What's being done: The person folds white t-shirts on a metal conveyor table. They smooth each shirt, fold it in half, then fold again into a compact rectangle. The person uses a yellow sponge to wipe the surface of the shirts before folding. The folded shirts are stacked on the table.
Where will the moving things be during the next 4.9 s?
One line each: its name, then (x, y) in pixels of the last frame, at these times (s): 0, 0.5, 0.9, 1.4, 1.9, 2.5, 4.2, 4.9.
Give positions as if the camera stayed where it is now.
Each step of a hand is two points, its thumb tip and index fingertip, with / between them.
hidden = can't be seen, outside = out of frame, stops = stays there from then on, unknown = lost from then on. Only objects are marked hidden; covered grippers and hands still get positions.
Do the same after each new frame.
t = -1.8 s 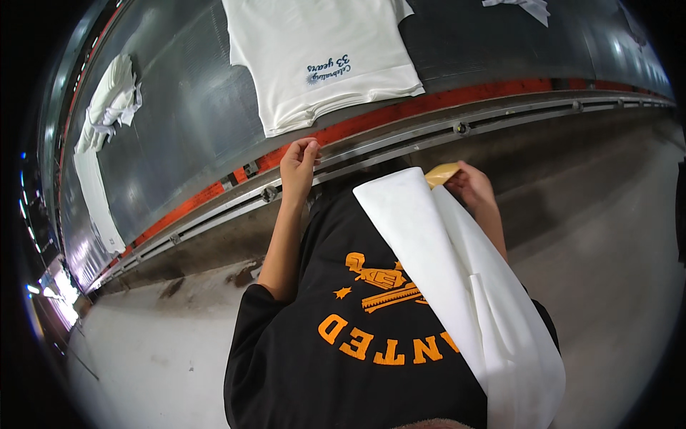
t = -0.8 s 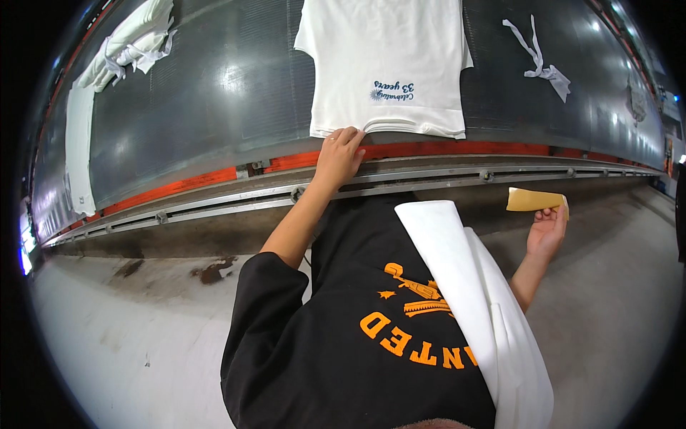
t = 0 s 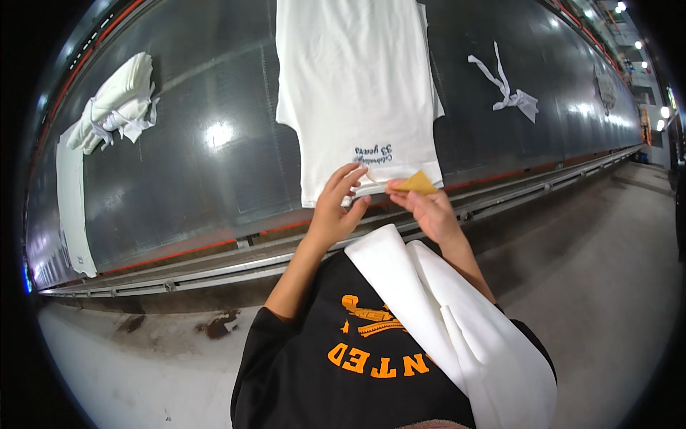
yellow sponge-like sheet: (416, 184) (370, 190) (411, 169) (399, 177) (411, 162) (368, 164) (472, 132) (354, 153)
left hand: (367, 199)/(364, 171) (350, 205)/(346, 188) unknown
right hand: (416, 191)/(399, 184) (385, 186)/(378, 196) (406, 180)/(394, 168) (417, 179)/(404, 170) (417, 169)/(399, 172) (372, 168)/(362, 180) (477, 142)/(454, 140) (344, 171)/(343, 164)

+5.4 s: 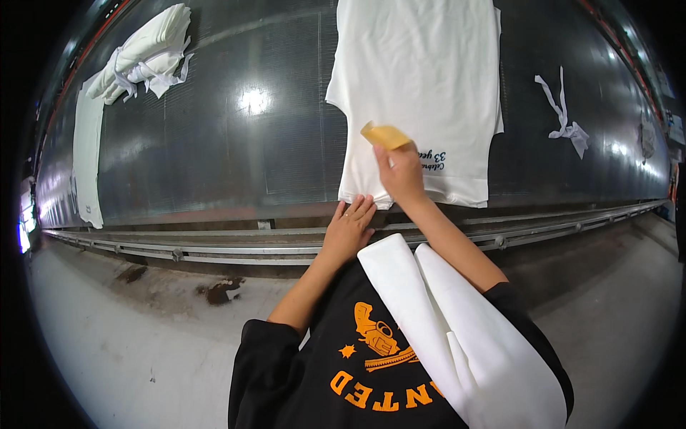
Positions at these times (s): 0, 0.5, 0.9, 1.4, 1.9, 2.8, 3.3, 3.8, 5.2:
yellow sponge-like sheet: (386, 135) (431, 111) (399, 140) (484, 131) (388, 173) (524, 270) (537, 263) (501, 254) (523, 259)
white printed t-shirt: (418, 84) (418, 84) (418, 81) (414, 84) (423, 84) (426, 83) (433, 86) (433, 85) (502, 114)
left hand: (371, 232)/(373, 205) (368, 208)/(362, 195) (350, 172)/(341, 174) (347, 179)/(344, 182) (363, 156)/(368, 162) (354, 170)/(354, 172) (351, 166)/(353, 167) (344, 169)/(344, 169) (544, 243)/(551, 216)
right hand: (369, 157)/(374, 157) (434, 117)/(425, 132) (390, 157)/(390, 161) (473, 141)/(457, 150) (377, 190)/(375, 188) (516, 265)/(512, 260) (517, 257)/(521, 251) (486, 265)/(506, 241) (541, 200)/(500, 206)

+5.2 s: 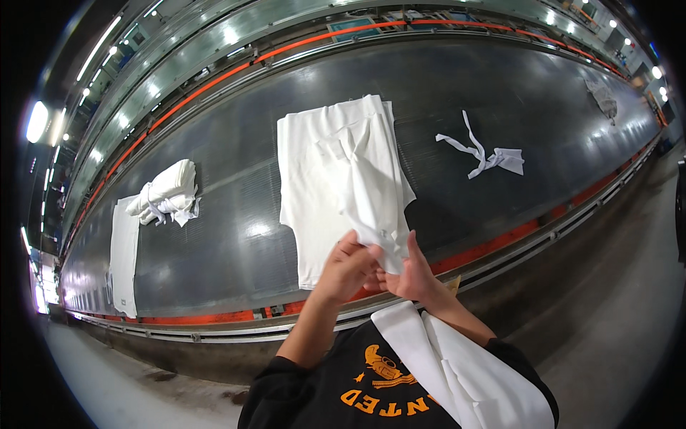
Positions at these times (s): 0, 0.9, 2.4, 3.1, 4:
yellow sponge-like sheet: (453, 286) (453, 286) (453, 286) (447, 286) (337, 206)
white printed t-shirt: (367, 188) (408, 184) (362, 201) (368, 203) (367, 178)
left hand: (374, 252)/(382, 233) (348, 205)/(349, 194) (282, 226)/(297, 220) (283, 226)/(297, 219) (324, 232)/(336, 225)
right hand: (417, 230)/(375, 249) (464, 232)/(454, 217) (467, 306)/(474, 300) (444, 305)/(451, 296) (348, 233)/(349, 213)

